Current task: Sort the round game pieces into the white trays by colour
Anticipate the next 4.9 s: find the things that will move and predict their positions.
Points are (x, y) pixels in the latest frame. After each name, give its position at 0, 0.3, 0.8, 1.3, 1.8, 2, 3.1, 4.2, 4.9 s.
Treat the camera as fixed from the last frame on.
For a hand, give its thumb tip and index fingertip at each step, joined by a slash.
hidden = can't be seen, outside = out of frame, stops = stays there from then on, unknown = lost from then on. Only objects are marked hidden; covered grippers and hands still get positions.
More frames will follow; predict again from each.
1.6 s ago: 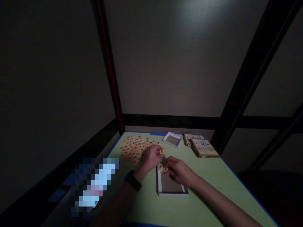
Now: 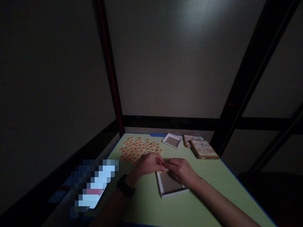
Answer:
left hand: (166, 171)/(163, 165) (162, 173)/(163, 165) (163, 172)/(163, 167) (165, 173)/(163, 169) (145, 143)/(146, 142) (139, 143)/(139, 141) (141, 138)/(140, 137) (163, 164)/(164, 160) (160, 180)/(164, 175)
right hand: (167, 169)/(161, 165) (168, 171)/(161, 170) (166, 171)/(161, 168) (167, 172)/(161, 168) (172, 162)/(167, 158) (172, 163)/(166, 159) (172, 164)/(166, 161) (167, 164)/(161, 158) (169, 161)/(165, 160)

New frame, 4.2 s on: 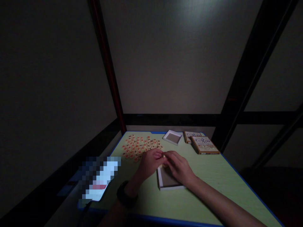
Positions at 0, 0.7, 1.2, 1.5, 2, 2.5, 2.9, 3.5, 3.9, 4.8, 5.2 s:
round wooden piece with dark character: (164, 155) (168, 156) (167, 159) (162, 168) stops
left hand: (164, 160)/(164, 156) (161, 175)/(165, 170) (160, 172)/(162, 165) (157, 176)/(157, 165) (157, 176)/(156, 168) (161, 174)/(157, 168) (143, 154)/(144, 154) (143, 153)/(143, 155) (141, 150)/(143, 153) (133, 150)/(136, 150) (136, 151)/(139, 151)
right hand: (167, 160)/(161, 154) (170, 157)/(166, 156) (167, 160)/(164, 159) (160, 173)/(159, 169) (159, 174)/(157, 167) (165, 173)/(157, 165) (164, 164)/(162, 161) unknown

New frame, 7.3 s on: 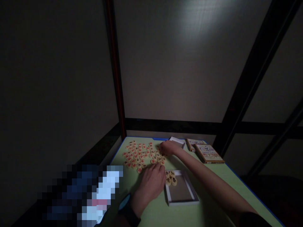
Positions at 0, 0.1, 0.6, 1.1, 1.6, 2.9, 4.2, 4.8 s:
right hand: (163, 152)/(162, 151) (163, 151)/(163, 150) (153, 152)/(151, 153) (159, 152)/(156, 152) (177, 192)/(168, 192) (176, 194)/(167, 186) (175, 194)/(163, 187) (174, 194)/(167, 187)

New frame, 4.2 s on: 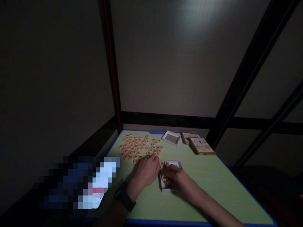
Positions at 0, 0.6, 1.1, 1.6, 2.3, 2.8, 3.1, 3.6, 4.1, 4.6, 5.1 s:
right hand: (169, 182)/(158, 176) (168, 182)/(161, 176) (169, 183)/(163, 177) (169, 183)/(164, 180) (169, 183)/(170, 183) (165, 180)/(166, 179) (166, 181)/(166, 179) (170, 183)/(165, 179) (167, 184)/(164, 190) (168, 186)/(159, 192) (169, 186)/(165, 182)

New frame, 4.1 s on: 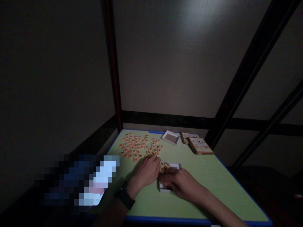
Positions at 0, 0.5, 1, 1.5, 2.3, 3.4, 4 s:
white tray with brown bottom: (170, 177) (170, 177) (170, 177) (170, 177) (174, 179) (173, 179) (172, 170)
round wooden piece with dark character: hidden hidden (163, 181) (164, 177) (165, 172) stops
left hand: (158, 164)/(159, 167) (158, 164)/(159, 167) (158, 165)/(159, 167) (157, 165)/(159, 168) (163, 182)/(166, 166) (165, 182)/(165, 164) (155, 157)/(156, 154)
right hand: (166, 183)/(163, 188) (167, 185)/(159, 190) (168, 184)/(165, 181) (166, 182)/(163, 180) (173, 176)/(170, 174) (180, 168)/(180, 164) (177, 159)/(179, 155)

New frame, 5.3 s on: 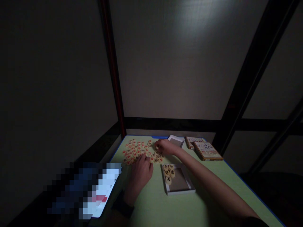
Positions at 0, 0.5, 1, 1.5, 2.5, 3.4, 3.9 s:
round wooden piece with dark character: hidden hidden (163, 143) (161, 142) hidden (174, 181) hidden
right hand: (161, 149)/(155, 150) (170, 154)/(163, 154) (164, 143)/(162, 143) (163, 145)/(159, 144) (176, 180)/(172, 178) (180, 179)/(175, 178) (176, 182)/(174, 177)

